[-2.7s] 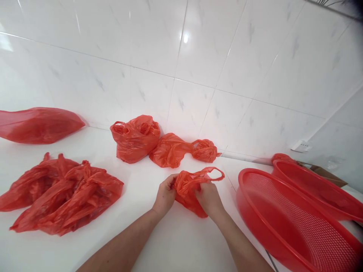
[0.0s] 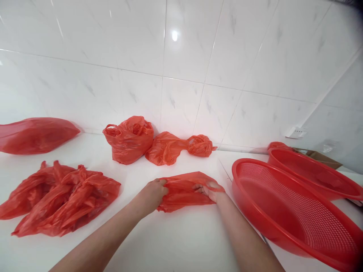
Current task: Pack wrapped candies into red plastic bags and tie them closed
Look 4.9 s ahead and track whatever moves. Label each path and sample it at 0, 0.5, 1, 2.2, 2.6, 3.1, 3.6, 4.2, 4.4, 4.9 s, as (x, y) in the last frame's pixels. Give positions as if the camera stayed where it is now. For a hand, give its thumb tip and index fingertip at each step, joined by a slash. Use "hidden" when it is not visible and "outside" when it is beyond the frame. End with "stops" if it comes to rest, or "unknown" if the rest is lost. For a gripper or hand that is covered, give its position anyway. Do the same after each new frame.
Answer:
empty red plastic bag: (186, 191) (187, 186) (189, 196) (190, 190) (186, 189) (188, 186) (194, 184) stops
red plastic bag with candies: (84, 202) (84, 202) (84, 202) (84, 202) (84, 202) (84, 202) (98, 199) (146, 239) (131, 217) (124, 234)
left hand: (163, 200)/(164, 202) (189, 206)/(193, 205) (187, 211)/(191, 212) unknown
right hand: (197, 180)/(193, 184) (196, 177)/(195, 189) (200, 175)/(195, 178) (191, 184)/(196, 168) (192, 184)/(194, 171) (185, 190)/(182, 184) (188, 185)/(185, 177) (169, 212)/(162, 214) (172, 207)/(169, 212) (146, 212)/(142, 200)

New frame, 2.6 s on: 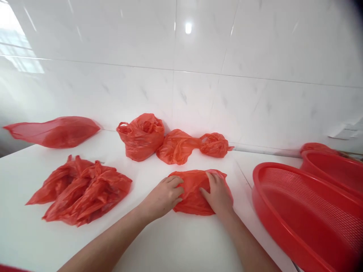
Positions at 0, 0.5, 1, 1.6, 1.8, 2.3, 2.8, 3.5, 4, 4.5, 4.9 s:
empty red plastic bag: (197, 192) (199, 189) (206, 189) (206, 189) (206, 189) (206, 189) (206, 189) (206, 189) (206, 189) (206, 189) (206, 182)
red plastic bag with candies: (102, 195) (102, 195) (111, 193) (152, 241) (139, 217) (130, 233) (125, 233) (114, 250) (145, 253) (147, 262) (185, 251)
left hand: (181, 197)/(183, 198) (143, 197)/(149, 188) (104, 189)/(109, 180) (139, 218)/(141, 224) (108, 197)/(103, 203) (119, 213)/(127, 197) (77, 197)/(74, 194) (62, 204)/(53, 196) (96, 207)/(95, 197) (132, 233)/(139, 216) (169, 270)/(172, 212)
right hand: (204, 186)/(206, 172) (196, 193)/(193, 185) (200, 189)/(197, 180) (177, 218)/(170, 219) (180, 212)/(177, 216) (153, 215)/(150, 201) (163, 226)/(156, 209) outside/(146, 266) (185, 258)/(185, 254) unknown

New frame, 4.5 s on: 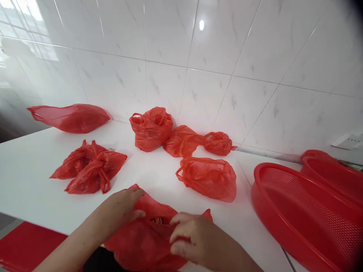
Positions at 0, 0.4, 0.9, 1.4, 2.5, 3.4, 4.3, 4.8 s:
empty red plastic bag: (209, 178) (209, 175) (222, 139) (184, 128) (191, 137) stops
red plastic bag with candies: (153, 236) (186, 232) (207, 185) hidden (207, 183) (206, 186) (207, 177) (202, 183)
left hand: (143, 210)/(148, 197) (173, 243)/(176, 197) (205, 183)/(201, 173) unknown

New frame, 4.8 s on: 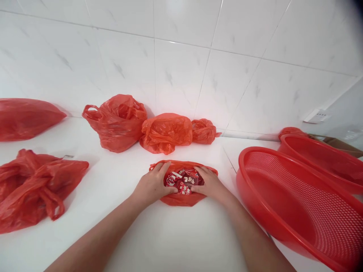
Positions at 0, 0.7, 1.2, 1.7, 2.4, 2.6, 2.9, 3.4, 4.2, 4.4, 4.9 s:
orange-red wrapped candy: hidden (195, 175) (202, 168) (196, 173) (198, 174) (198, 173) (197, 175) (200, 173) (193, 175) stops
left hand: (174, 187)/(171, 163) (178, 195)/(182, 178) (178, 190)/(180, 173) (170, 176)/(176, 170) (169, 182)/(179, 170) (170, 181)/(180, 170) (171, 179)/(178, 169) (169, 175)/(177, 172) (167, 175)/(170, 165) (170, 175)/(175, 167) (170, 182)/(176, 167)
right hand: (192, 187)/(194, 166) (195, 182)/(193, 167) (199, 170)/(200, 162) (203, 171)/(197, 167) (204, 180)/(197, 166) (204, 179)/(196, 166) (202, 179)/(199, 176) (202, 174)/(200, 175) stops

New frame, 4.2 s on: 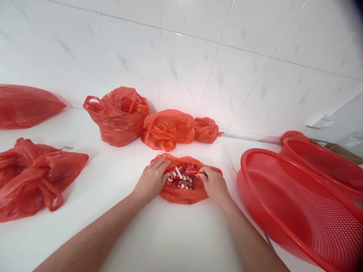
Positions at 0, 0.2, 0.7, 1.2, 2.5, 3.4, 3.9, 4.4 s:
orange-red wrapped candy: (194, 173) (194, 173) (195, 173) (195, 172) (195, 171) (196, 175) (198, 177) (197, 180)
red and white wrapped candy: (173, 175) (173, 175) (173, 173) (172, 167) (176, 172) stops
left hand: (167, 172)/(171, 162) (171, 172)/(176, 164) (171, 179)/(177, 164) (170, 168)/(171, 161) (174, 174)/(180, 168) (181, 194)/(190, 187) (175, 188)/(183, 173) (175, 190)/(184, 176)
right hand: (202, 174)/(201, 177) (202, 174)/(200, 177) (200, 174)/(199, 175) (201, 171)/(199, 172) (199, 172)/(197, 175) (199, 180)/(195, 174) stops

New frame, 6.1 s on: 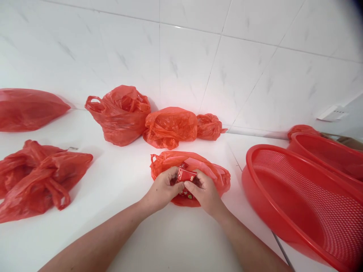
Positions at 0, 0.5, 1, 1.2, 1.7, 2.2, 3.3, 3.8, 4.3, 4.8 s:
red plastic bag with candies: (189, 178) (189, 178) (189, 178) (189, 178) (189, 178) (189, 178) (188, 177) (183, 178) (185, 182) (189, 188)
red square candy packet: (186, 176) (190, 175) (197, 164) (194, 166) (194, 166) (194, 166) (194, 166) (194, 166) (194, 166) hidden
red candy with white lettering: (185, 193) (185, 193) (185, 193) (185, 193) (186, 188) (173, 170) (157, 157) (151, 160) hidden hidden
left hand: (188, 182)/(186, 182) (187, 184)/(187, 177) (171, 168)/(174, 155) (172, 168)/(176, 158) (185, 192)/(188, 184) (176, 173)/(174, 170) (166, 162)/(158, 147) (161, 161)/(160, 154) (151, 157)/(151, 157) (138, 131)/(134, 133)
right hand: (186, 182)/(186, 181) (193, 176)/(195, 181) (205, 168)/(203, 159) (205, 169)/(201, 161) (201, 174)/(199, 174) (200, 180)/(204, 178) (224, 164)/(218, 159) (215, 178)/(215, 175) (224, 186)/(223, 178) (244, 171)/(241, 171)

